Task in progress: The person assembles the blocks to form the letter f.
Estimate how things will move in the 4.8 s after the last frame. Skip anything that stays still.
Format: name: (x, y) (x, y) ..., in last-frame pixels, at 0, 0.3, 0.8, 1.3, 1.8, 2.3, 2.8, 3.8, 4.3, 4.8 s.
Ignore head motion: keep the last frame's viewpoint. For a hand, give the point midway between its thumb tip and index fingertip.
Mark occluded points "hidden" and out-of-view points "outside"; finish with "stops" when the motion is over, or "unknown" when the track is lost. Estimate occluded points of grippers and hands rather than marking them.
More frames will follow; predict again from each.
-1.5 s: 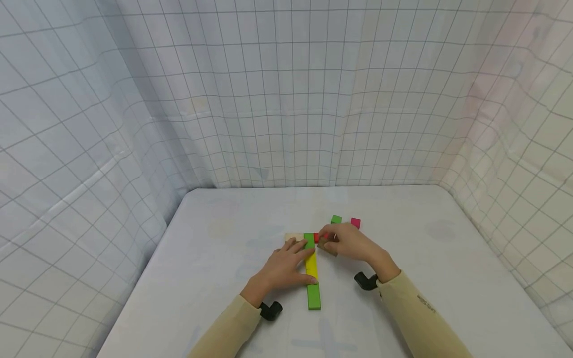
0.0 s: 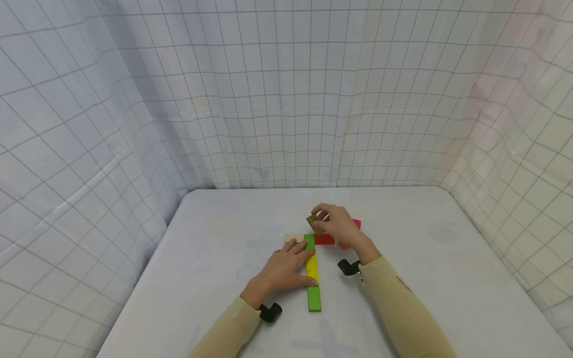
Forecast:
right hand: (304, 219) (301, 215) (298, 215) (296, 217) (299, 219) (299, 221) (299, 221) (300, 220) (310, 221) (327, 226)

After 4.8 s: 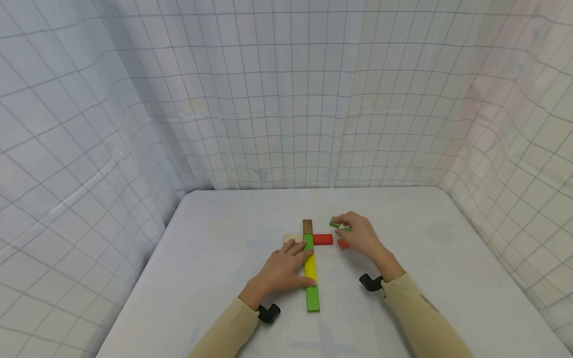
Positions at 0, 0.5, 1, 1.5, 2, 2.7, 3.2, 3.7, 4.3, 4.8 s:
orange rectangular block: (344, 245) (344, 245) (346, 242) (344, 245) (345, 246) (345, 245) (344, 243) (341, 237) (333, 227) (324, 218)
right hand: (325, 227) (330, 239) (332, 244) (333, 246) (333, 248) (333, 248) (334, 245) (329, 238) (323, 229) (313, 221)

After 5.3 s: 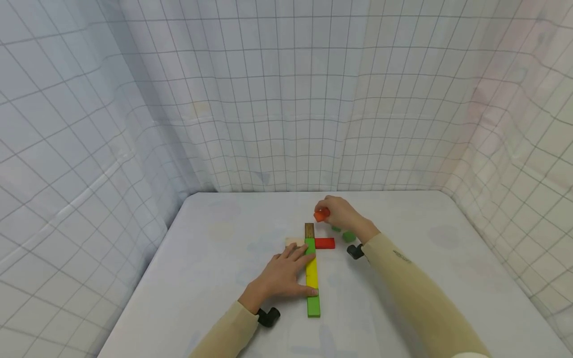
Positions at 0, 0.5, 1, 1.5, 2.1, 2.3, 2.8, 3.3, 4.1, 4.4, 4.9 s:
right hand: (311, 216) (306, 212) (307, 215) (306, 216) (306, 217) (306, 216) (304, 214) (307, 210) (322, 222) (325, 225) (326, 226)

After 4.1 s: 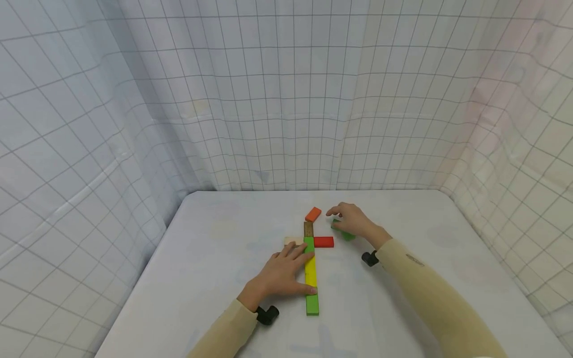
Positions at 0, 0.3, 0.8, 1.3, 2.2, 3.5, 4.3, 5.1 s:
small green square block: (336, 225) (336, 225) (336, 224) (336, 224) (333, 219) (328, 210) stops
right hand: (320, 221) (324, 223) (325, 225) (325, 225) (322, 219) (318, 210) stops

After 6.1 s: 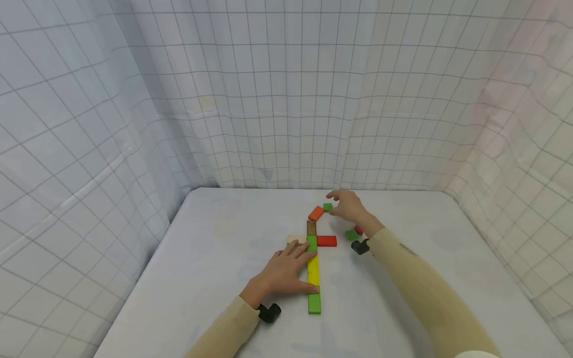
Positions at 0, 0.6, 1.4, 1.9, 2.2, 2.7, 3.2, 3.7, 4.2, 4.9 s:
small green square block: (352, 235) (352, 235) (352, 235) (352, 235) (349, 234) (349, 236) (348, 236) (348, 237) (347, 231) (346, 223)
right hand: (319, 205) (325, 209) (334, 226) (335, 232) (336, 235) (336, 237) (336, 236) (336, 237) (335, 232) (333, 223)

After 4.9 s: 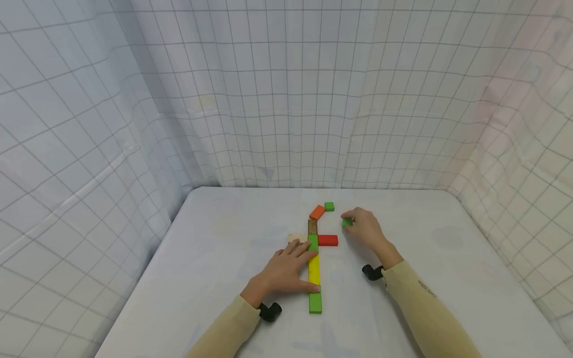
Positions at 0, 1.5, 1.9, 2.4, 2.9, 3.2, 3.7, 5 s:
small green square block: (347, 222) (343, 211) (342, 209) stops
right hand: (334, 223) (330, 213) (330, 209) (328, 208) (328, 207) (328, 207) (328, 207) (338, 211)

